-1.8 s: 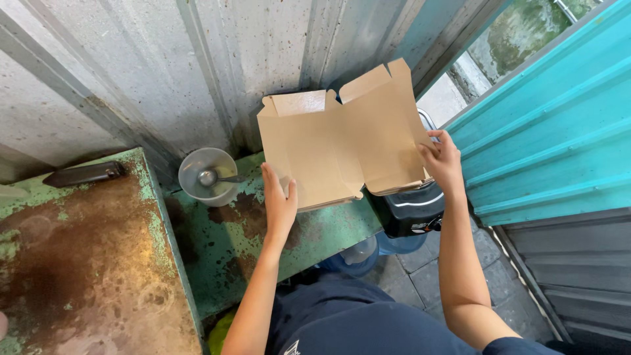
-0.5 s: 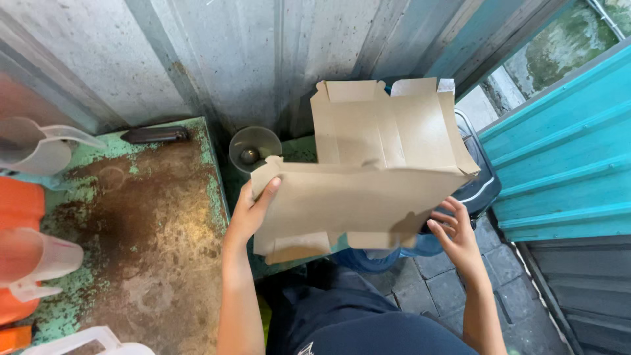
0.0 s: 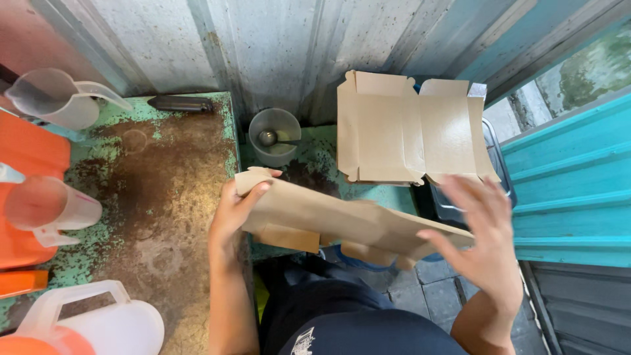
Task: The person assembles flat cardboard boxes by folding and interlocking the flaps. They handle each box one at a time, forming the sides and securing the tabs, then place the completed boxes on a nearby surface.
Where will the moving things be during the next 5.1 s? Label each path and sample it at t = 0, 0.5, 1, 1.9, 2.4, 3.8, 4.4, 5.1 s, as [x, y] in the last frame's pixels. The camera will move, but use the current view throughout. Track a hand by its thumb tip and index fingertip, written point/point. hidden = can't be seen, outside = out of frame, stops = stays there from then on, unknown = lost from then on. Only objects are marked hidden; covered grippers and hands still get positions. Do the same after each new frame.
brown cardboard food box: [345, 222] [335, 218] [335, 223] [319, 223] [318, 220] [324, 217] [328, 213] [325, 212]
left hand: [268, 183]/[273, 176] [296, 177]/[275, 169] [307, 188]/[307, 186] [313, 197]/[316, 188] [311, 195]/[314, 185] [316, 200]/[315, 188] [334, 210]/[330, 199] [340, 212]/[336, 200]
right hand: [420, 232]/[446, 181] [355, 213]/[336, 193] [328, 210]/[320, 196] [324, 186]/[331, 187] [322, 187]/[331, 189] [342, 224]/[340, 222] [348, 201]/[351, 199] [347, 198]/[348, 192]

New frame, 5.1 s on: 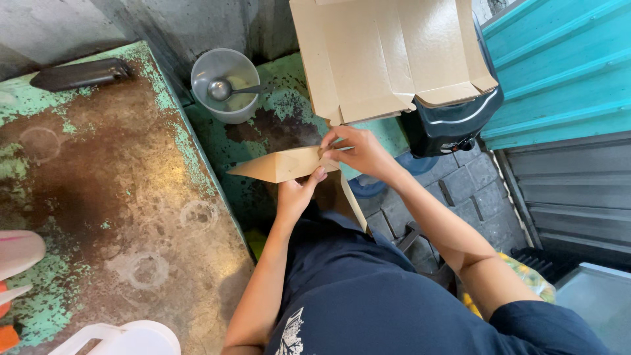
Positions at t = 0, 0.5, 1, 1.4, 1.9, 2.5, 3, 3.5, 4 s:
brown cardboard food box: [306, 173] [309, 172] [314, 170] [309, 159] [288, 165] [291, 152] [287, 152] [288, 142] [293, 150]
left hand: [321, 168]/[313, 155] [323, 166]/[318, 153] [318, 181]/[325, 154] [253, 149]/[263, 140] [241, 154]/[258, 144] [288, 188]/[272, 189] [303, 188]/[304, 181] [317, 182]/[313, 170] [303, 171]/[305, 167]
right hand: [327, 153]/[326, 146] [326, 156]/[324, 151] [343, 167]/[322, 136] [362, 159]/[365, 142] [345, 210]/[332, 184] [308, 160]/[304, 138] [314, 152]/[316, 145] [315, 162]/[312, 151] [317, 187]/[315, 187]

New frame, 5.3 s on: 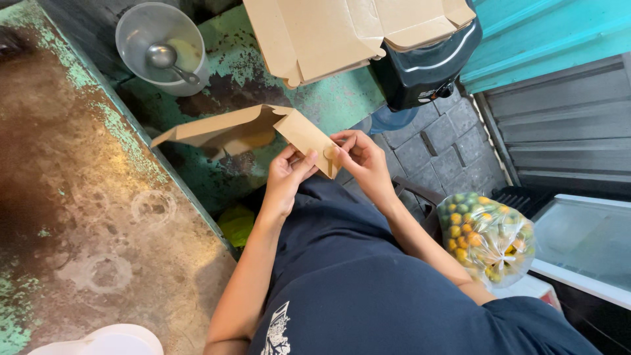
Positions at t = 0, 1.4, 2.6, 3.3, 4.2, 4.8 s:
brown cardboard food box: [271, 133] [273, 117] [276, 132] [283, 140] [287, 136] [273, 151]
left hand: [311, 154]/[314, 144] [290, 142]/[285, 132] [298, 149]/[301, 145] [308, 150]/[306, 152] [312, 161]/[310, 158] [254, 128]/[241, 112]
right hand: [338, 151]/[342, 154] [312, 165]/[318, 161] [317, 137]/[318, 136] [325, 135]/[321, 136] [300, 142]/[311, 107] [291, 159]/[263, 131]

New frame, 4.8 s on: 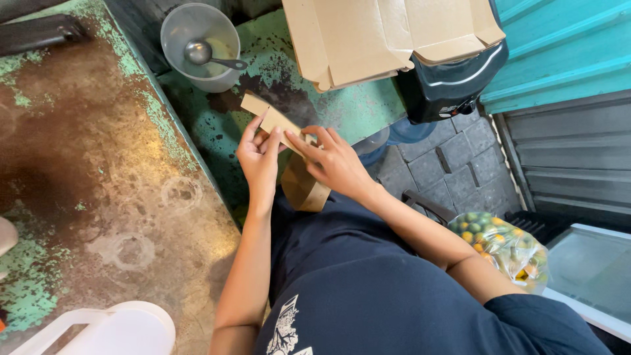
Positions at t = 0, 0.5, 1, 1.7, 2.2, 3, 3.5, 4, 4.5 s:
brown cardboard food box: [294, 153] [293, 158] [301, 167] [304, 148] [301, 164] [294, 151] [285, 146] stops
left hand: [277, 130]/[266, 114] [288, 134]/[291, 135] [310, 150]/[308, 148] [287, 131]/[289, 120] [273, 133]/[270, 125] [302, 139]/[300, 142] [306, 140]/[303, 142] stops
right hand: [311, 163]/[286, 133] [297, 116]/[295, 111] [325, 133]/[317, 125] [294, 164]/[313, 118] [315, 141]/[312, 127] [322, 132]/[321, 123] [315, 133]/[314, 125] stops

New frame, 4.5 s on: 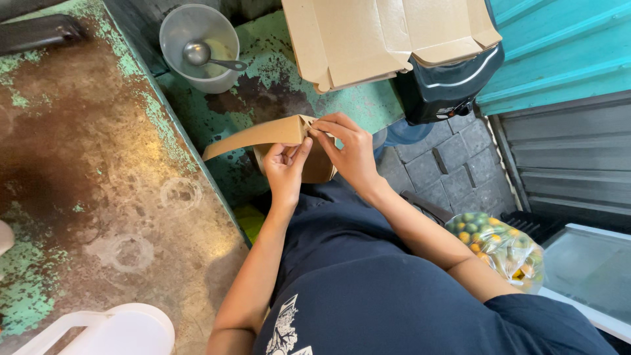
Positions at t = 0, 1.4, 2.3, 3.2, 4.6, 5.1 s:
brown cardboard food box: [284, 143] [277, 133] [278, 130] [289, 130] [287, 159] [301, 150]
left hand: [307, 143]/[303, 140] [310, 144]/[307, 138] [303, 138]/[313, 130] [291, 136]/[295, 137] [276, 139]/[277, 135] [284, 136]/[288, 133]
right hand: [316, 133]/[316, 124] [322, 132]/[318, 125] [317, 130]/[316, 123] [312, 147]/[307, 129] [301, 119]/[302, 113] [319, 146]/[318, 143]

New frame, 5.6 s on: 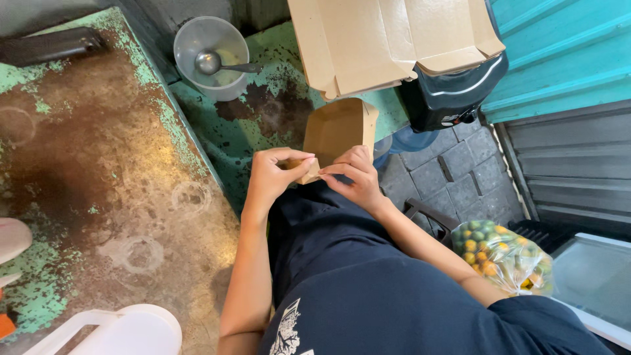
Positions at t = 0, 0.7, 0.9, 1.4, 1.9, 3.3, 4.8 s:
brown cardboard food box: [320, 143] [314, 139] [313, 138] [316, 139] [316, 143] [295, 150] [291, 122]
left hand: [310, 161]/[310, 155] [317, 167]/[310, 166] [320, 162]/[312, 166] [322, 161]/[312, 163] [320, 162]/[311, 164] [267, 188]/[248, 144] [279, 143]/[177, 80]
right hand: [324, 176]/[326, 171] [323, 180]/[325, 176] [324, 178]/[328, 175] [323, 177]/[324, 173] [322, 175]/[330, 172] [334, 191]/[331, 182] [359, 83]/[352, 55]

